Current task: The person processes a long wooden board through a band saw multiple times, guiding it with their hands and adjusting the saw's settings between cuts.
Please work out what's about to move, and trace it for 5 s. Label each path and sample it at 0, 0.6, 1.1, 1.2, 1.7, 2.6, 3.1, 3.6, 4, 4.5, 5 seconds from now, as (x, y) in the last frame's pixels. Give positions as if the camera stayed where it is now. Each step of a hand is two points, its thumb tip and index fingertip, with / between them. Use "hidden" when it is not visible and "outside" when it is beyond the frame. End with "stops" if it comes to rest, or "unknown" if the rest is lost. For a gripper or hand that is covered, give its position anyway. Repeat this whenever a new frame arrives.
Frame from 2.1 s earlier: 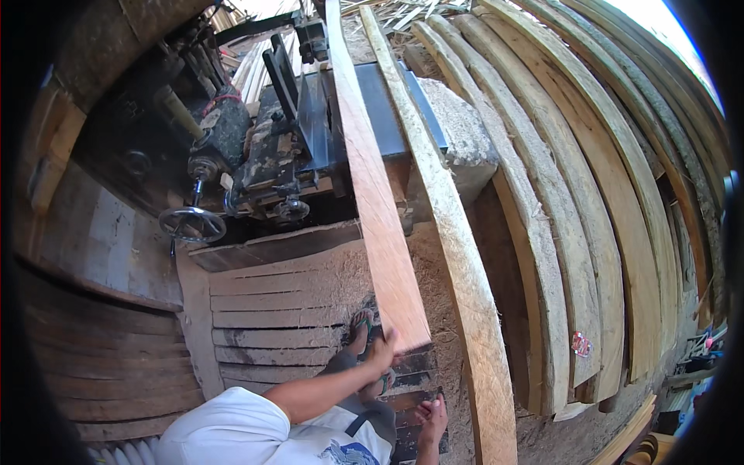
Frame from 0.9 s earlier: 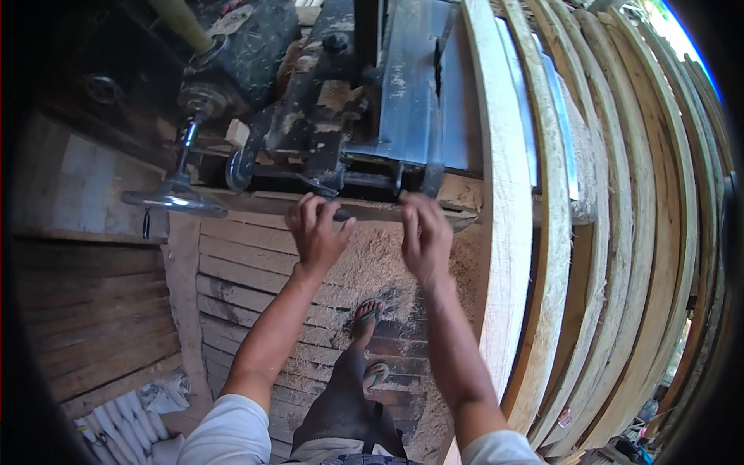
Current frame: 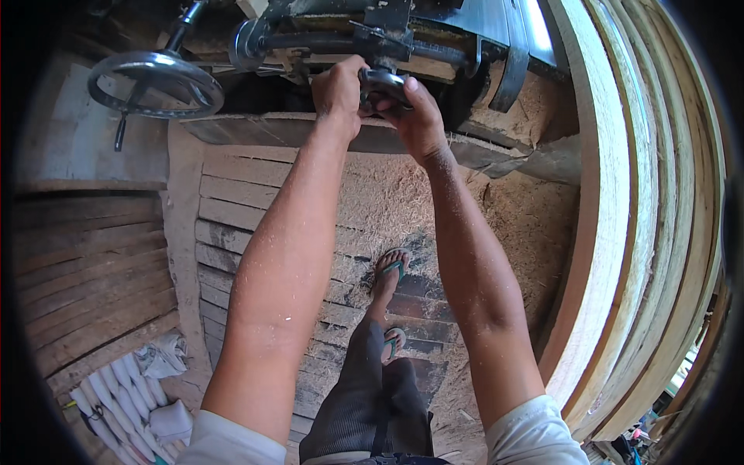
long reddish wooden board: (604, 192) (604, 192) (604, 192) (591, 181) (552, 319) outside outside outside stops
left hand: (361, 62)/(364, 75) (349, 61)/(348, 73) (366, 95)/(361, 66) (354, 200)/(341, 178) (355, 445)/(348, 431) outside outside outside stops
right hand: (409, 78)/(387, 85) (374, 86)/(408, 101) (555, 208)/(580, 190) (577, 270)/(589, 267) (493, 428)/(489, 405) outside outside outside outside outside outside

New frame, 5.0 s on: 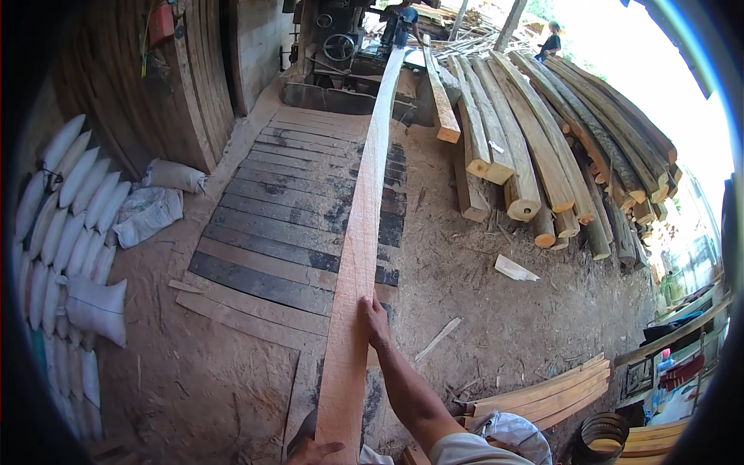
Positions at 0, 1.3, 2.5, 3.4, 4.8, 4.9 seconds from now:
long reddish wooden board: (362, 232) (386, 113) (394, 62) (399, 48) hidden hidden
left hand: (337, 441)/(328, 429) (372, 231)/(362, 233) (391, 90)/(387, 95) (405, 94)/(401, 99) (430, 97)/(424, 105) (437, 97)/(431, 105)
right hand: (366, 297)/(369, 288) (387, 149)/(387, 150) (398, 97)/(398, 95) (401, 73)/(399, 77) (440, 115)/(429, 124) (439, 116)/(427, 125)

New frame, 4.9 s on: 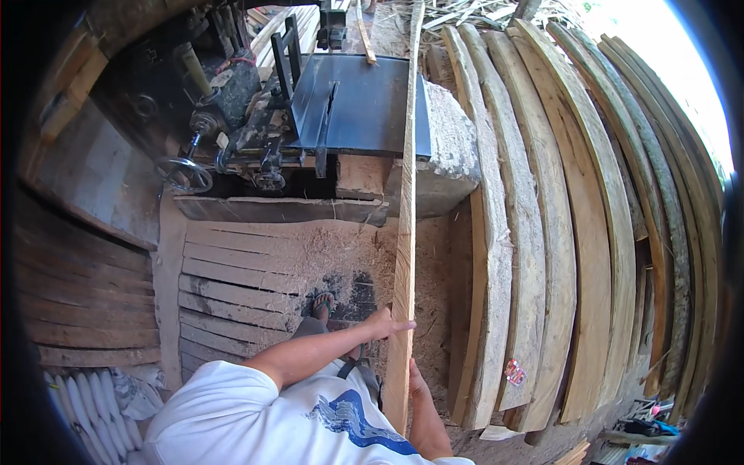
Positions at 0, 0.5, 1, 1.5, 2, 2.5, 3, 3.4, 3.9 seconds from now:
long yellowish rough-edged board: (406, 232) (391, 230) (384, 209) (367, 171) (347, 184) (312, 321) (285, 439) (268, 432) (255, 298)
left hand: (406, 325)/(395, 319) (353, 293)/(348, 284) (276, 184)/(268, 179) (235, 175)/(249, 185) (249, 180)/(254, 188) (341, 278)/(349, 278) (318, 447)/(318, 441) (302, 429)/(306, 423) (296, 304)/(300, 304)
right hand: (410, 357)/(388, 360) (399, 366)/(403, 372) (419, 242)/(409, 251) (388, 213)/(394, 233) (370, 298)/(372, 313) (347, 444)/(343, 447) outside outside (332, 418)/(327, 425)

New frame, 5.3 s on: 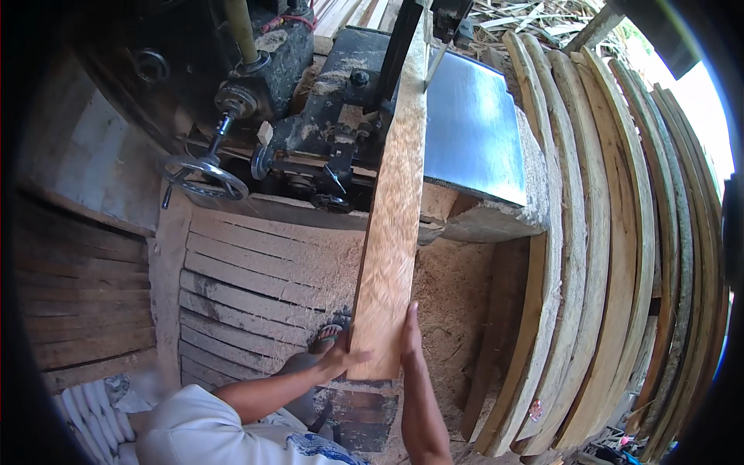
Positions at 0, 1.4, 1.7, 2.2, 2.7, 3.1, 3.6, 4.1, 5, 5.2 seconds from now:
long yellowish rough-edged board: (399, 192) (462, 62) (462, 62) (480, 174) (498, 236) (499, 295) (427, 441) outside outside outside
saw fence with small handwheel: (331, 202) (331, 202) (349, 205) (368, 204) (371, 207) (365, 229) stops
left hand: (369, 351)/(367, 328) (357, 226)/(360, 236) (332, 194)/(330, 195) (344, 192)/(344, 196) (336, 193)/(337, 199) (416, 381)/(423, 388) outside/(376, 453) outside outside outside
right hand: (415, 304)/(391, 304) (400, 427)/(392, 429) (418, 383)/(415, 380) (452, 244)/(492, 224) (433, 404)/(471, 378) (427, 392)/(466, 366) (381, 460)/(415, 441) outside outside outside

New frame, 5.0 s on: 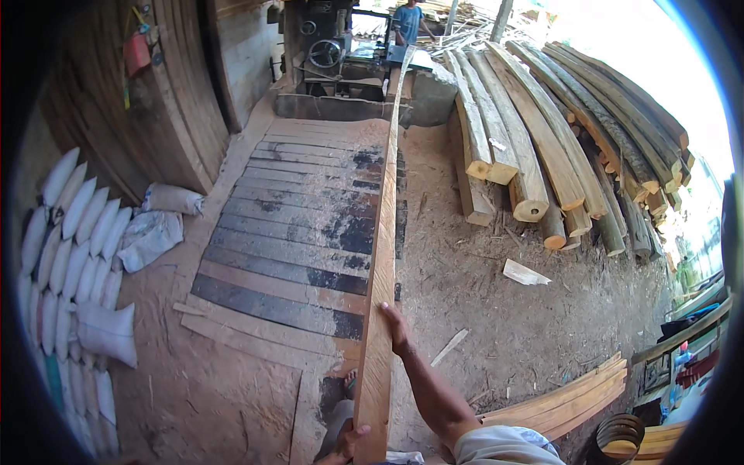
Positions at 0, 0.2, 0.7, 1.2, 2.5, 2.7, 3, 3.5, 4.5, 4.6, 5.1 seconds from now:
long yellowish rough-edged board: (384, 238) (378, 300) (375, 327) (374, 296) (379, 119) (381, 109) (383, 96) (386, 81) (392, 63) (391, 66) (394, 54)
left hand: (364, 429)/(372, 421) outside/(372, 458) outside outside/(375, 457) (379, 250)/(367, 243) (378, 220)/(369, 214) (383, 172)/(376, 174) (386, 120)/(382, 126) (389, 74)/(390, 81) (386, 74)/(388, 81) (400, 104)/(397, 111)
right hand: (385, 305)/(377, 306) (380, 355)/(371, 352) (385, 383)/(372, 380) (381, 362)/(372, 358) (383, 170)/(378, 176) (383, 150)/(379, 156) (385, 125)/(382, 131) (389, 97)/(386, 102) (394, 86)/(396, 87) (395, 81)/(396, 82) (401, 73)/(403, 76)

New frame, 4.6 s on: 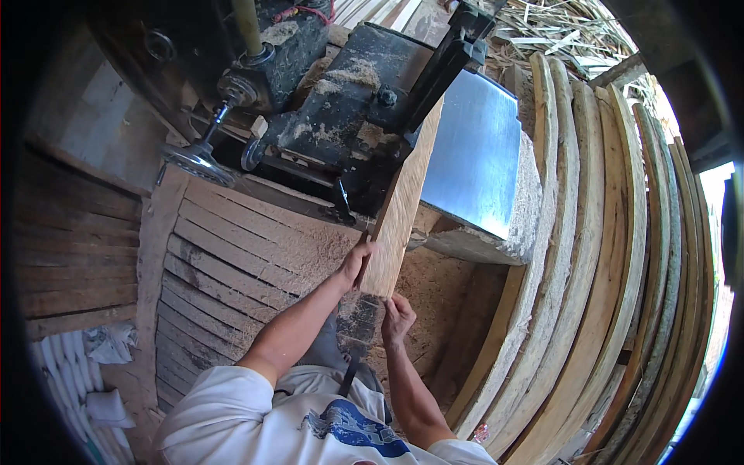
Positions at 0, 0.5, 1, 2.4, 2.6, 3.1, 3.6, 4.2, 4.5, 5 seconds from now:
long yellowish rough-edged board: (407, 186) (436, 117) (436, 117) hidden hidden hidden hidden hidden hidden hidden
left hand: (372, 255)/(380, 248) (377, 340)/(370, 338) (282, 323)/(273, 324) (429, 373)/(415, 366) (462, 383)/(449, 378) (423, 382)/(409, 377) (426, 420)/(422, 415) (341, 450)/(339, 444) (321, 454)/(316, 450) outside
right hand: (385, 298)/(388, 293) (428, 218)/(431, 208) (391, 400)/(394, 396) (411, 426)/(400, 422) (427, 429)/(414, 425) (436, 431)/(429, 430) (447, 428)/(444, 432) (432, 434)/(429, 435) (431, 437)/(432, 438) (429, 447)/(430, 443)

